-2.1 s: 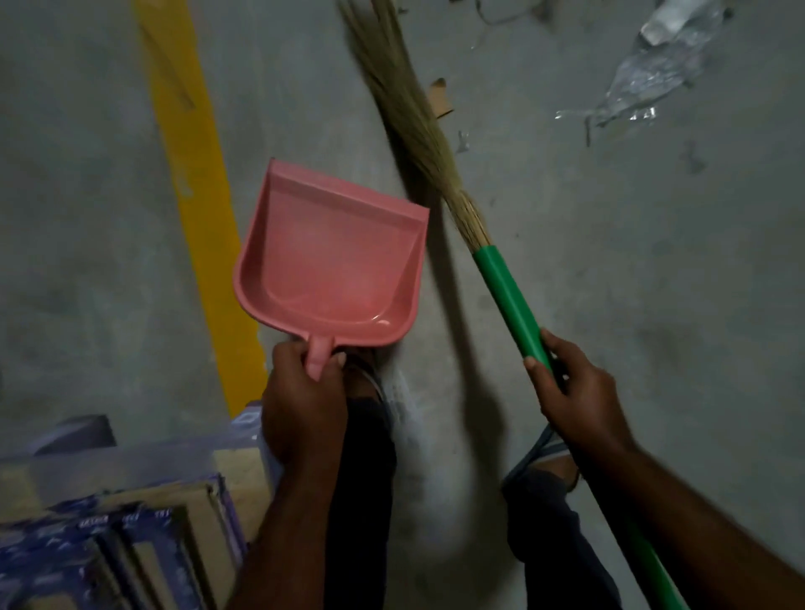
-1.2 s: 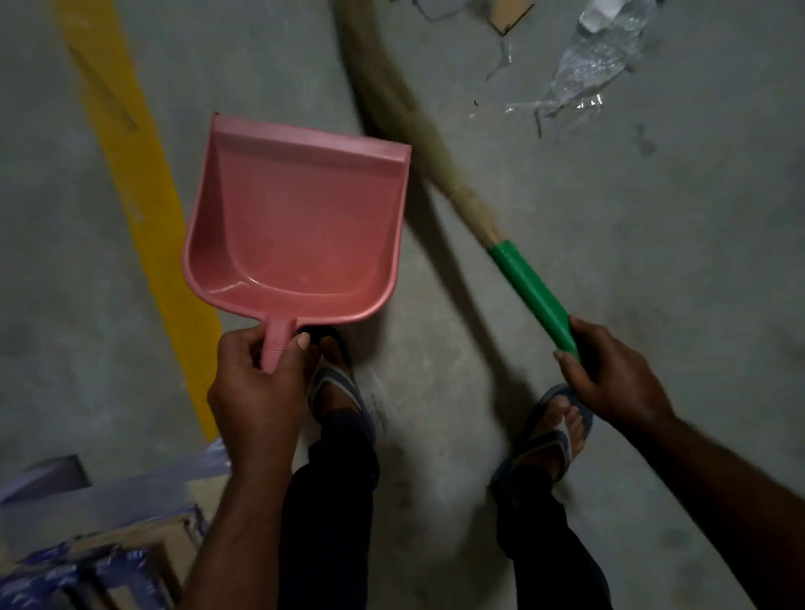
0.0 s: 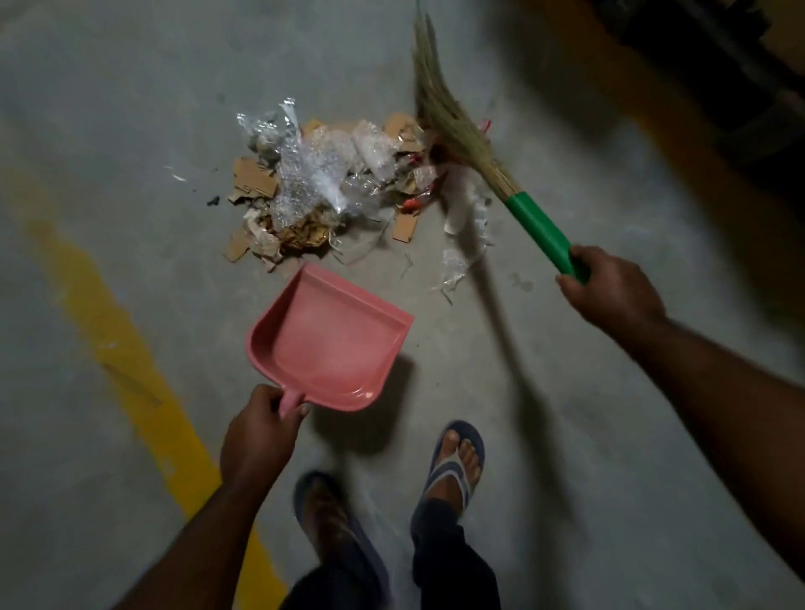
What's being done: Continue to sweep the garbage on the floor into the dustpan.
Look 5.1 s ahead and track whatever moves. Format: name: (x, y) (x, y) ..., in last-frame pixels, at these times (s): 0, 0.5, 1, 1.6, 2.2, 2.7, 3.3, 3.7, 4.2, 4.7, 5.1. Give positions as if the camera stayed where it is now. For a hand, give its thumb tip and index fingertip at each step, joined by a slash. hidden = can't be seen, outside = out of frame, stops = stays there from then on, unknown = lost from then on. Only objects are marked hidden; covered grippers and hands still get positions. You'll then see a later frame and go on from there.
pink dustpan: (330, 340) (347, 334) (362, 316) (361, 308) (348, 316) (358, 316) (372, 321) (372, 352) (407, 346) (359, 375) (328, 342)
straw broom with green handle: (516, 201) (521, 329) (542, 226) (542, 277) (480, 351) (463, 325) (511, 365) (492, 397) (491, 392) (480, 319) (444, 328)
crumpled pink and orange wrapper: (453, 173) (453, 173) (460, 150) (442, 216) (402, 280) (417, 290) (372, 326) (368, 347) (405, 340) (351, 375) (321, 343)
small bubble wrap piece: (463, 233) (463, 233) (463, 233) (463, 233) (463, 233) (463, 233) (450, 343) (446, 351) (445, 330) (393, 355) (361, 323)
left hand: (306, 406)/(285, 408) (313, 378)/(295, 373) (326, 352)/(309, 344) (322, 342)/(307, 332) (292, 325)/(296, 320) (310, 331)/(305, 323) (319, 347)/(308, 340) (318, 378)/(312, 365) (361, 376)/(354, 365) (318, 417)/(307, 419) (293, 389)/(282, 383)
right hand: (558, 277)/(573, 249) (570, 439)/(584, 408) (573, 300)/(587, 279) (565, 363)/(586, 344) (532, 428)/(540, 407) (487, 402)/(501, 384) (517, 460)/(539, 447) (491, 494)/(512, 473) (490, 496)/(510, 478) (494, 409)/(514, 389) (465, 405)/(478, 384)

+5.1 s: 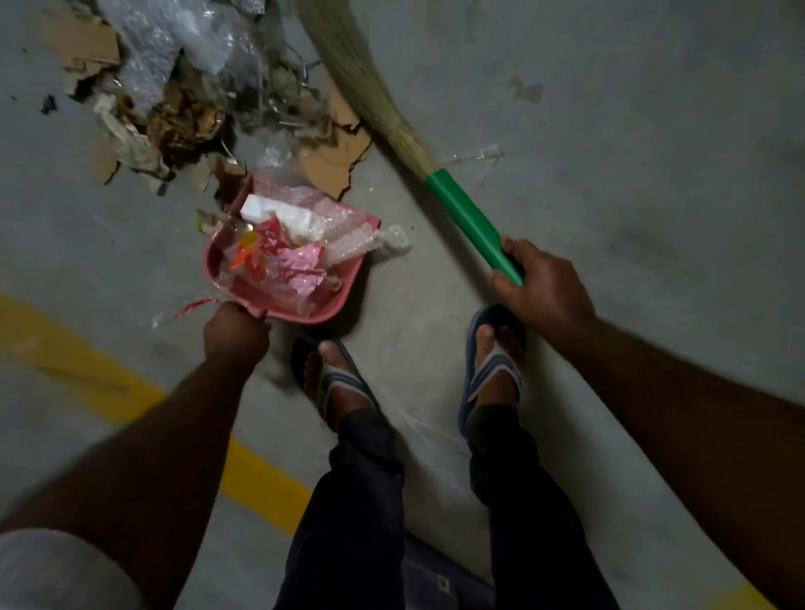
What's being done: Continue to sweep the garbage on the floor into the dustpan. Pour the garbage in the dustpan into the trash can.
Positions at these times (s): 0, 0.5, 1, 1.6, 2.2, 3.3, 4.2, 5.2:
pink dustpan: (289, 254) (297, 246) (324, 222) (323, 231) (282, 191) hidden hidden hidden
straw broom with green handle: (436, 179) (471, 187) (424, 269) (504, 207) (469, 124) hidden hidden hidden
crumpled pink and orange wrapper: (279, 258) (272, 242) (258, 218) (260, 232) (203, 205) hidden hidden hidden
small bubble wrap piece: (327, 220) (338, 226) (329, 221) (335, 211) (306, 156) hidden hidden hidden
left hand: (267, 326)/(251, 323) (268, 308)/(250, 305) (295, 270)/(283, 275) (271, 298)/(256, 291) (196, 287)/(181, 292) unknown
right hand: (494, 275)/(504, 243) (521, 297)/(537, 265) (488, 376)/(497, 334) (553, 332)/(574, 295) (556, 311)/(585, 254) unknown

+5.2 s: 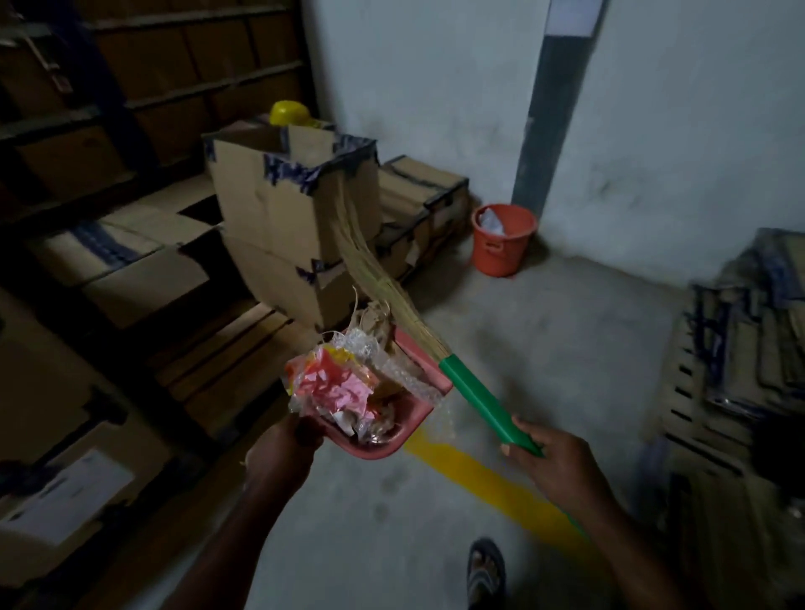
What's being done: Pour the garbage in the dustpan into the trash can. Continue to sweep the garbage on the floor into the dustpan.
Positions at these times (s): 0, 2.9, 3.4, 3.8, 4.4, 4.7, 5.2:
pink dustpan: (375, 400) hidden hidden hidden (525, 180) (521, 200) (538, 261)
straw broom with green handle: (449, 363) (539, 186) (543, 181) (549, 161) (539, 158) (528, 172) (518, 221)
crumpled pink and orange wrapper: (333, 384) hidden hidden hidden (505, 214) (505, 214) hidden
right hand: (505, 449)/(513, 420) (563, 187)/(562, 191) (570, 182)/(568, 185) (576, 162)/(572, 169) (569, 156)/(558, 158) (553, 166)/(538, 169) (539, 208)/(522, 213)

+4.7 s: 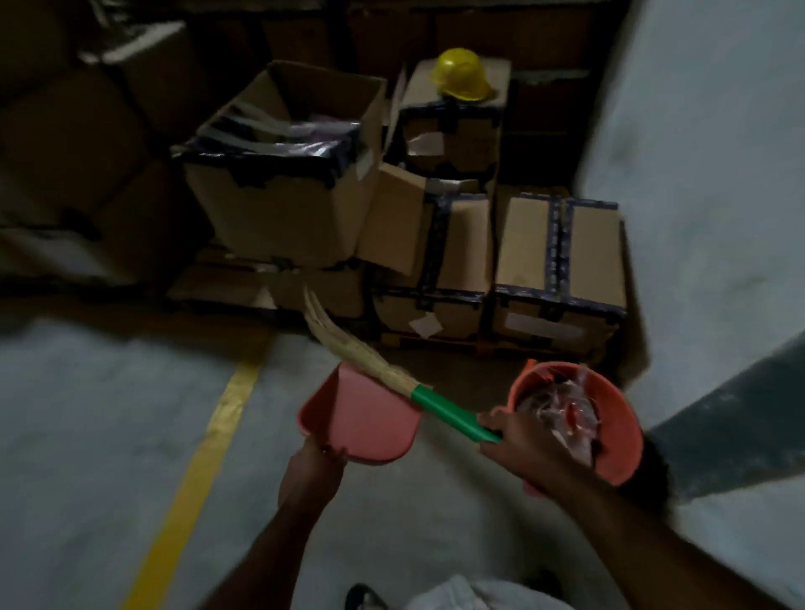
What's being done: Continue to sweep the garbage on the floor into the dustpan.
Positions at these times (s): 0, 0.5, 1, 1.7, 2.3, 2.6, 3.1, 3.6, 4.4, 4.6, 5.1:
pink dustpan: (361, 415) (126, 493) outside outside outside outside outside outside outside outside outside
straw broom with green handle: (418, 394) (157, 420) outside outside outside outside outside outside outside outside outside
left hand: (347, 454)/(325, 446) (118, 542)/(90, 558) outside outside outside outside outside outside outside outside outside
right hand: (477, 444)/(477, 414) (235, 451)/(240, 424) (70, 394)/(66, 383) outside outside outside outside outside outside outside outside

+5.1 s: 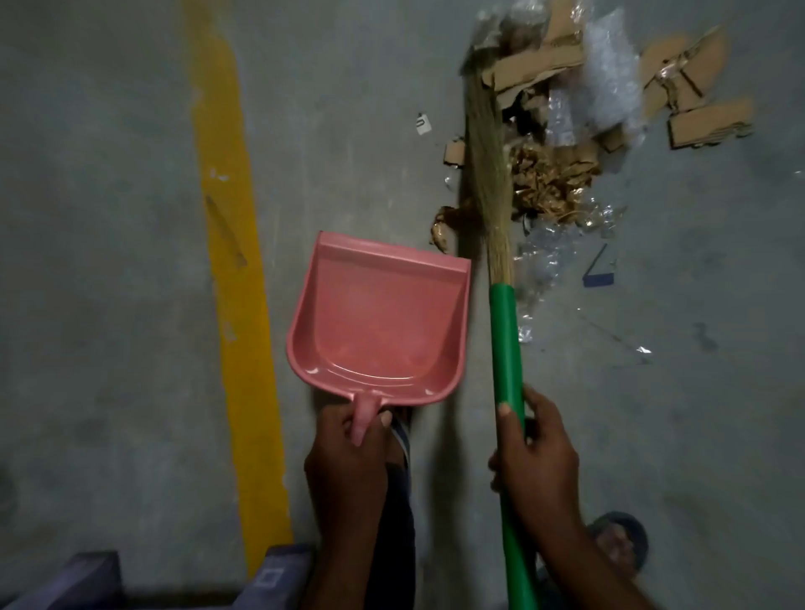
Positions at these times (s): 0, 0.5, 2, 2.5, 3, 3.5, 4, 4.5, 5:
pink dustpan: (380, 322) (410, 329) (391, 327) (392, 313) (398, 305) (402, 298) (384, 303) (375, 288) (374, 288)
straw broom with green handle: (503, 292) (553, 229) (635, 287) (552, 369) (573, 347) (569, 375) (649, 318) (544, 316) (576, 345)
large bubble wrap sheet: (601, 78) (598, 92) (562, 153) (479, 202) (475, 218) (439, 248) (447, 219) (419, 242) (374, 262)
torn cardboard piece: (533, 68) (523, 85) (471, 229) (446, 252) (501, 221) (517, 218) (536, 214) (516, 239) (475, 279)
left hand: (381, 414)/(361, 419) (399, 414)/(379, 421) (352, 374)/(331, 370) (357, 354)/(340, 347) (359, 350)/(343, 343) (370, 339)/(360, 329) (347, 352)/(337, 340) (340, 334)/(325, 332) (328, 338)/(317, 335)
right hand: (504, 411)/(517, 385) (591, 325)/(604, 302) (701, 393)/(711, 358) (626, 496)/(633, 452) (628, 460)/(637, 422) (627, 501)/(643, 468) (686, 449)/(712, 419) (603, 415)/(606, 389) (638, 465)/(656, 436)

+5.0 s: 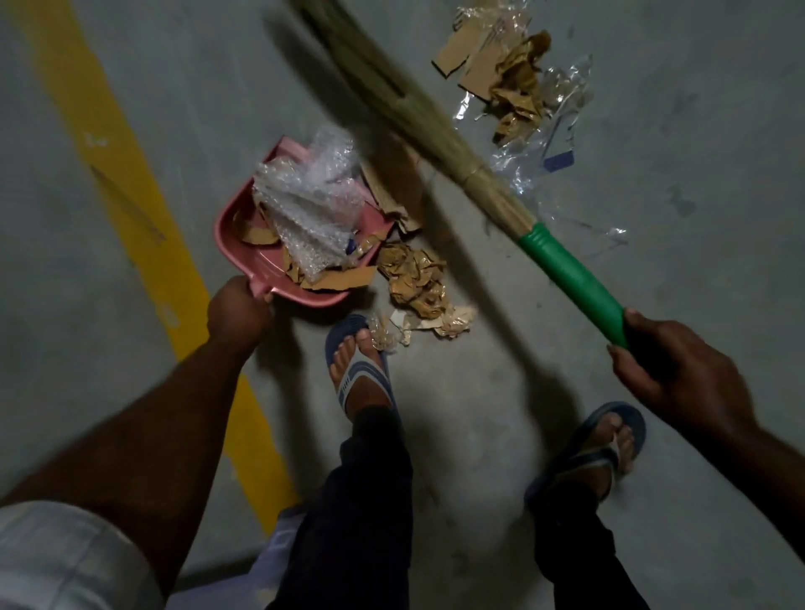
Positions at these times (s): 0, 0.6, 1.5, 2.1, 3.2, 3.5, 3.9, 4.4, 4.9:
pink dustpan: (304, 229) (337, 243) (356, 182) hidden hidden hidden hidden hidden hidden
straw broom with green handle: (532, 238) (459, 295) (564, 181) hidden hidden hidden hidden hidden hidden
large bubble wrap sheet: (312, 204) (285, 223) (280, 177) outside hidden hidden hidden hidden hidden
torn cardboard piece: (392, 182) (356, 235) (394, 169) hidden hidden hidden hidden hidden hidden
left hand: (265, 296)/(254, 296) (290, 294)/(278, 287) (281, 286)/(267, 275) unknown
right hand: (615, 351)/(632, 316) (528, 395)/(535, 357) (632, 348)/(655, 300) unknown

